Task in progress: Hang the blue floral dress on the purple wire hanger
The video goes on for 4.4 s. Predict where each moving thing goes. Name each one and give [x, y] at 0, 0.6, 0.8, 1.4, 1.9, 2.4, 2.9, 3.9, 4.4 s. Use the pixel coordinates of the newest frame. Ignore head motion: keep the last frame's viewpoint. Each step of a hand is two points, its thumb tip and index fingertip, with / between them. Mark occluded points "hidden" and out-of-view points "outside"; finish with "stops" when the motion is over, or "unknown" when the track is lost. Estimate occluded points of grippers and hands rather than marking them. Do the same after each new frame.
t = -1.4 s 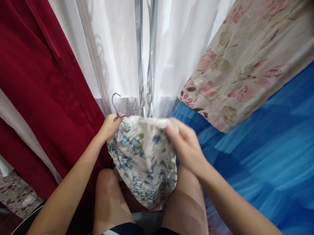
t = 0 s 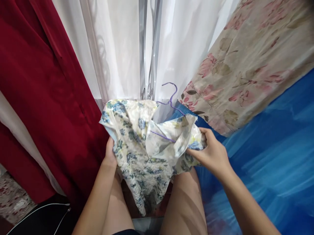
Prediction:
blue floral dress: [147, 150] [147, 152] [146, 157] [150, 155] [146, 151] [149, 155] [157, 148] [153, 154] [152, 143]
purple wire hanger: [169, 114] [155, 112] [155, 117] stops
left hand: [118, 128]/[132, 130] [128, 152]/[125, 146] [129, 158]/[125, 152] [131, 165]/[129, 161] [137, 172]/[135, 166] [130, 170]/[121, 163] [153, 176]/[154, 176] [158, 122]/[158, 126] [108, 123]/[110, 128]
right hand: [186, 148]/[195, 131] [187, 135]/[185, 115] [190, 139]/[185, 118] [159, 176]/[157, 182] [151, 170]/[152, 176] [153, 176]/[154, 183] [155, 167]/[154, 172] [161, 126]/[162, 132] [157, 151]/[160, 157]

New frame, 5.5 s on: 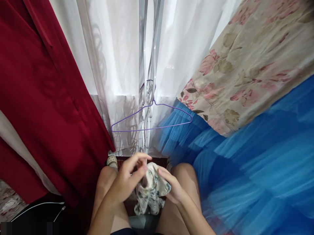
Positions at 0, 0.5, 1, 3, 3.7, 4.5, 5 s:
blue floral dress: [151, 188] [155, 185] [140, 157] [158, 156] hidden hidden [137, 154]
left hand: [150, 170]/[155, 162] [125, 179]/[124, 184] [106, 126]/[111, 125] [127, 113]/[126, 113] unknown
right hand: [158, 171]/[153, 175] [170, 170]/[167, 170] [159, 132]/[157, 132] [199, 124]/[175, 123] [220, 197]/[188, 160] [170, 184]/[162, 186] [149, 165]/[148, 163]

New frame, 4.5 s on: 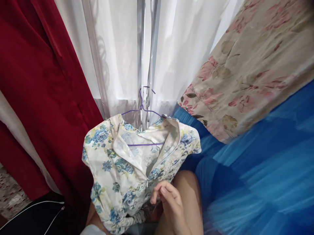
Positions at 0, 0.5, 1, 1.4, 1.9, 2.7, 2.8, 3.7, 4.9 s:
blue floral dress: hidden [133, 158] [132, 160] [132, 162] [135, 158] [132, 154] [131, 154] [133, 142] [181, 182]
right hand: [162, 190]/[155, 191] [144, 170]/[144, 168] [143, 176]/[141, 177] [145, 176]/[144, 182] [144, 179]/[145, 187] [139, 122]/[138, 127] [139, 121]/[139, 126] [135, 148]/[139, 155] [180, 142]/[181, 140]

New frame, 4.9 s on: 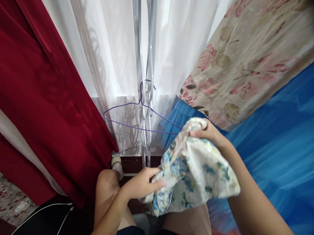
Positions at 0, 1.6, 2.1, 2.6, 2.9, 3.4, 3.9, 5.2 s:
blue floral dress: [191, 171] [147, 154] [146, 154] [136, 183] [95, 200] [145, 149] [150, 155] [162, 146]
purple wire hanger: [140, 116] [140, 107] [132, 100] [110, 122] [124, 138] [167, 114] [151, 118] [155, 117]
left hand: [165, 184]/[163, 184] [120, 112]/[116, 116] [119, 107]/[120, 110] [116, 117]/[120, 118] [148, 126]/[153, 127] unknown
right hand: [187, 133]/[187, 131] [184, 128]/[168, 128] [182, 127]/[168, 137] [153, 190]/[141, 175] [153, 154]/[157, 122] [188, 140]/[193, 123] [186, 139]/[185, 117] [155, 162]/[157, 173]

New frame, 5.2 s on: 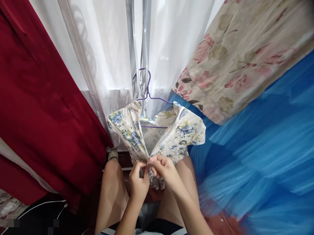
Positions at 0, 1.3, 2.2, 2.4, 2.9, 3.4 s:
blue floral dress: [157, 140] [147, 132] [161, 145] [164, 158] [149, 178] [135, 148]
left hand: [147, 166]/[148, 169] [94, 113]/[97, 114] [153, 143]/[156, 144] [167, 156]/[171, 155] [132, 171]/[125, 172] [103, 118]/[108, 115]
right hand: [150, 157]/[152, 167] [147, 134]/[149, 140] [164, 147]/[164, 148] [164, 144]/[151, 153] [167, 175]/[163, 171] [157, 123]/[157, 126]

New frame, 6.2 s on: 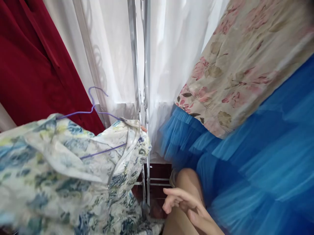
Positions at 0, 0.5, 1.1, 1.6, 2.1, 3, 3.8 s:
blue floral dress: hidden hidden [132, 159] [135, 155] [140, 153] [135, 152] [151, 186]
right hand: [189, 211]/[165, 190] [174, 198]/[156, 195] [141, 178]/[141, 185] [147, 175]/[147, 186] [140, 142]/[140, 153] [139, 134]/[139, 141] [161, 161]/[151, 172]

